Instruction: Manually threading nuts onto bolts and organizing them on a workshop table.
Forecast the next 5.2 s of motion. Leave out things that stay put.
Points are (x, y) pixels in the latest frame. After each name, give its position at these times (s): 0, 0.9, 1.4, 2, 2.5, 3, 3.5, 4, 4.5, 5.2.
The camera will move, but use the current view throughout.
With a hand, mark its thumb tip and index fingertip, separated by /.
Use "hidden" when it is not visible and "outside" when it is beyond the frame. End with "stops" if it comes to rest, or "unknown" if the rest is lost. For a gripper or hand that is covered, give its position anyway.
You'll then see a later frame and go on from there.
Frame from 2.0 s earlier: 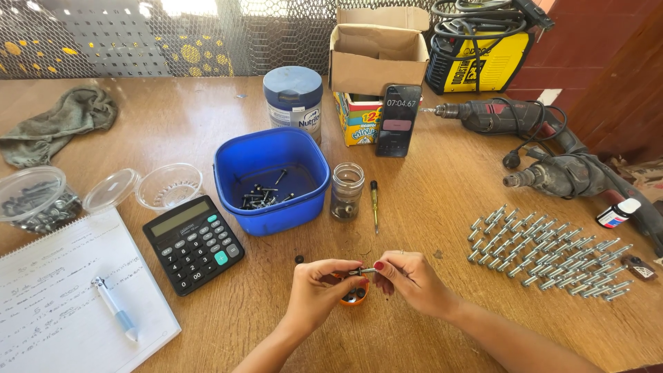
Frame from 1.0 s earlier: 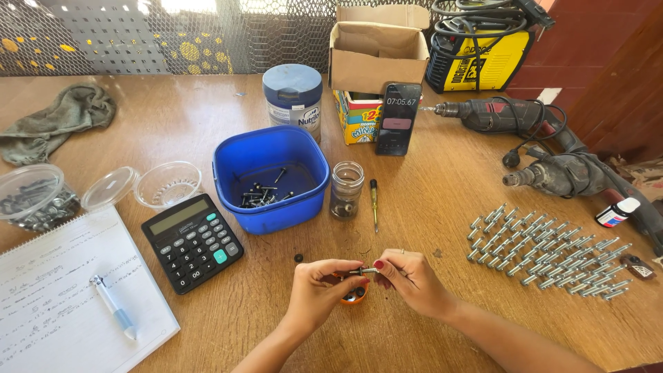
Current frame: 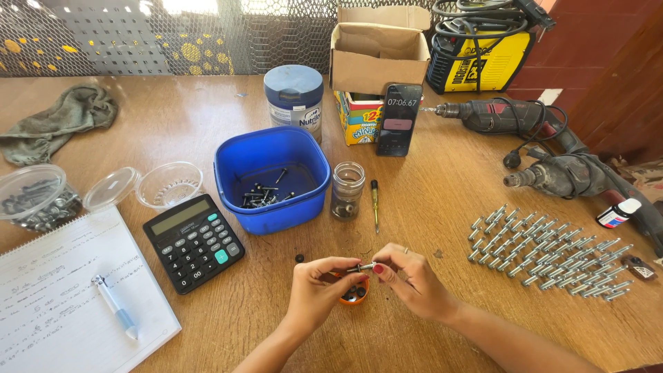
right hand: (375, 270)/(372, 275) (376, 264)/(385, 289) (372, 274)/(368, 262) (375, 270)/(372, 279) (375, 274)/(370, 273) (371, 277)/(368, 262) (375, 274)/(372, 264) (376, 266)/(380, 289) (373, 273)/(368, 269) (373, 278)/(368, 267)

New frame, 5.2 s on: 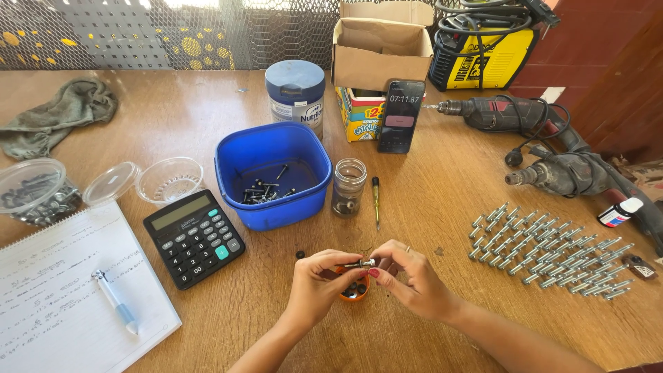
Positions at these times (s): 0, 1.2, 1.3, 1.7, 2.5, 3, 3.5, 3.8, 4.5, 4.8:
silver bolt with black washer: (360, 264) (359, 272) (360, 273) (359, 270) (359, 272) stops
left hand: (365, 273)/(363, 261) (371, 280)/(369, 267) (371, 280)/(370, 269) (369, 277)/(367, 266) (372, 279)/(369, 267) stops
right hand: (374, 275)/(369, 264) (375, 271)/(371, 276) (375, 269)/(376, 285) (373, 273)/(369, 268) (372, 274)/(370, 271) (376, 266)/(384, 290) (374, 273)/(372, 276) (375, 267)/(382, 293) (374, 271)/(382, 294) (372, 272)/(372, 283)

